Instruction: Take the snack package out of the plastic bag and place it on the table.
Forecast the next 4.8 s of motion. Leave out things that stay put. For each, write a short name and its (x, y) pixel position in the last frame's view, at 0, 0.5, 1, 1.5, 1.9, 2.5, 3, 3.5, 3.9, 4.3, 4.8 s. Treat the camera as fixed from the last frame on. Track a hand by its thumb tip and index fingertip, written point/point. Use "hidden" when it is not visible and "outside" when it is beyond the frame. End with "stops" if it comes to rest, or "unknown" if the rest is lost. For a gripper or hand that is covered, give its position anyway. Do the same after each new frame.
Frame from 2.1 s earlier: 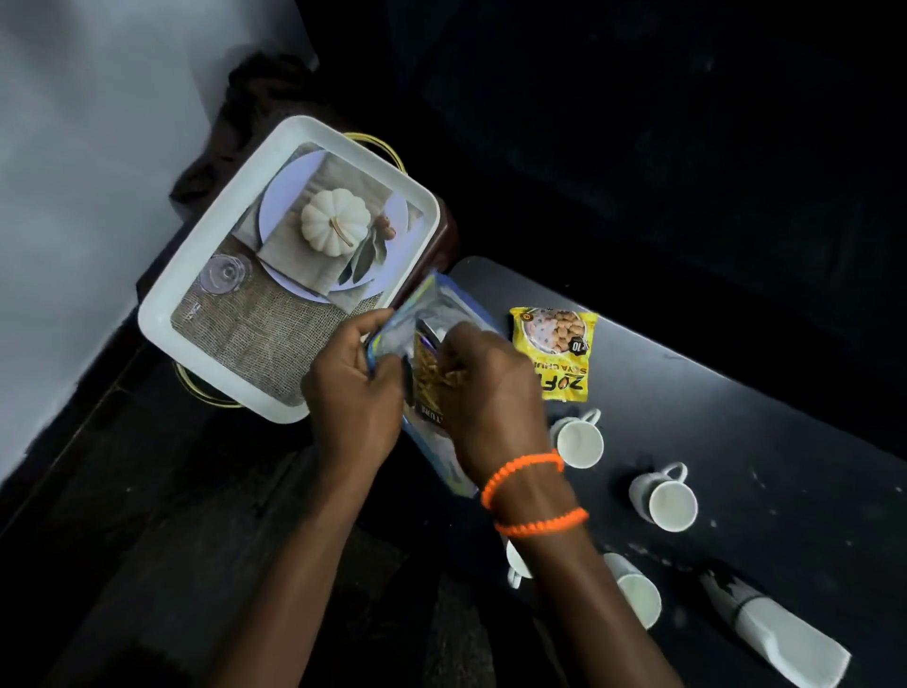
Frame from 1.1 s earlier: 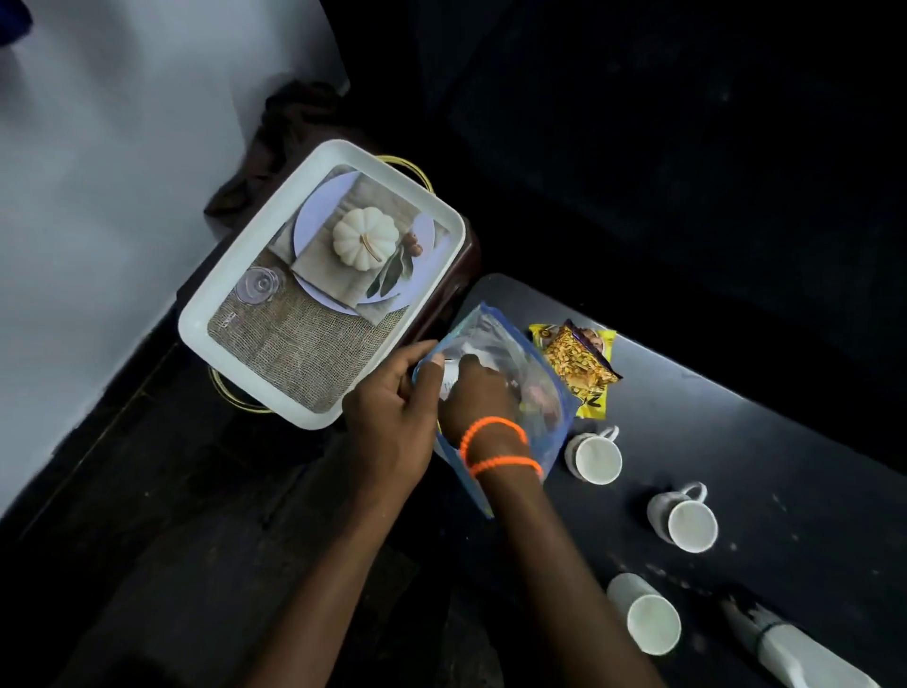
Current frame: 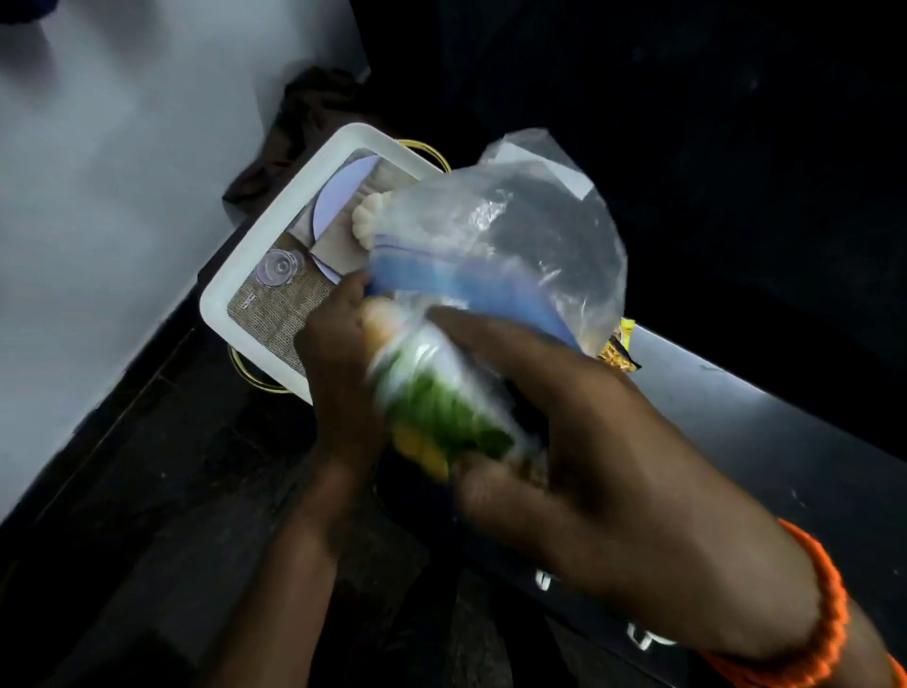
clear zip bag with blue seal: (496, 262) (362, 312) (355, 333) (548, 376) (723, 458) outside outside outside outside hidden hidden
maroon and orange mixture snack packet: (618, 355) (618, 355) (618, 355) (618, 355) (618, 355) (618, 355) (618, 355) (618, 355) (618, 355) (618, 355) (598, 367)
green snack packet: (439, 404) (504, 378) (488, 382) (497, 383) stops
left hand: (373, 292)/(381, 280) (259, 305)/(266, 294) (269, 302)/(308, 285) (513, 339)/(538, 350) (740, 475)/(760, 419) outside outside outside outside (861, 474)/(896, 474) (594, 367)/(550, 331)
right hand: (460, 476)/(406, 343) (518, 391)/(520, 387) (496, 392)/(522, 385) (555, 417)/(562, 375) (720, 431)/(723, 433) outside outside outside outside outside (649, 397)/(656, 370)

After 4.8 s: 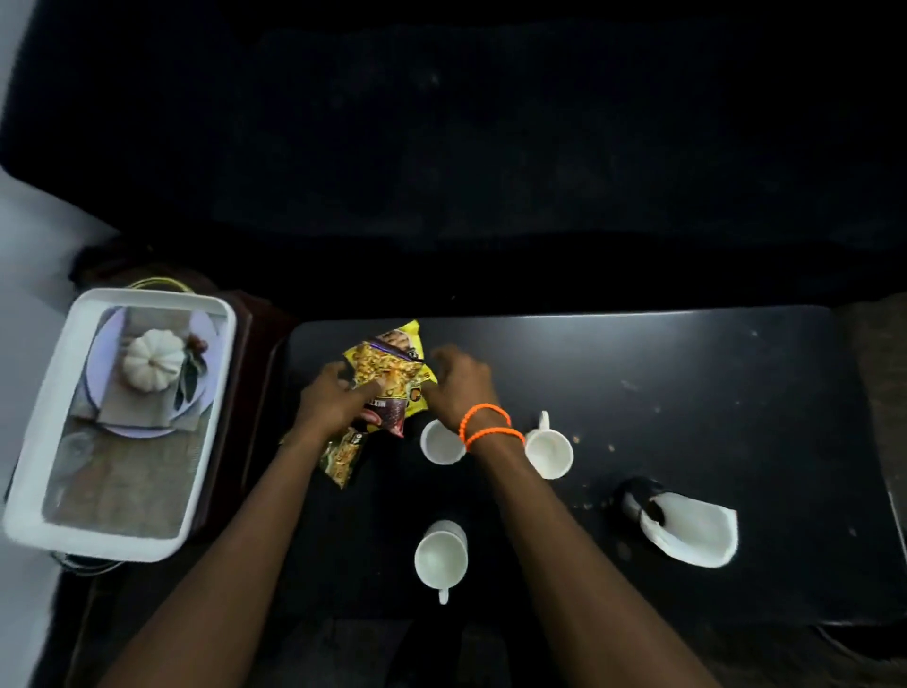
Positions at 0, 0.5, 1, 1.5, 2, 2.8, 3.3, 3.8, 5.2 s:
maroon and orange mixture snack packet: (387, 380) (444, 334) (496, 357) (479, 357) (490, 361) (471, 356) (478, 349) (478, 349) (507, 366)
green snack packet: (337, 454) (337, 454) (337, 454) (337, 454) (337, 454) (337, 454) (312, 441) (415, 369) (589, 366)
yellow soya chunks packet: (397, 355) (397, 355) (397, 355) (392, 373) (385, 368) (381, 362) (372, 361) stops
left hand: (385, 382)/(348, 369) (420, 326)/(410, 310) (488, 374)/(492, 332) (427, 342)/(418, 314) (374, 388)/(384, 329) (378, 392)/(382, 322) (307, 442)/(312, 448) (410, 370)/(411, 357) (499, 393)/(519, 340)
right hand: (429, 384)/(431, 357) (449, 330)/(478, 299) (497, 378)/(501, 340) (481, 358)/(484, 320) (408, 372)/(398, 357) (477, 376)/(487, 333) (336, 447)/(340, 431) (414, 383)/(437, 336) (582, 389)/(586, 350)

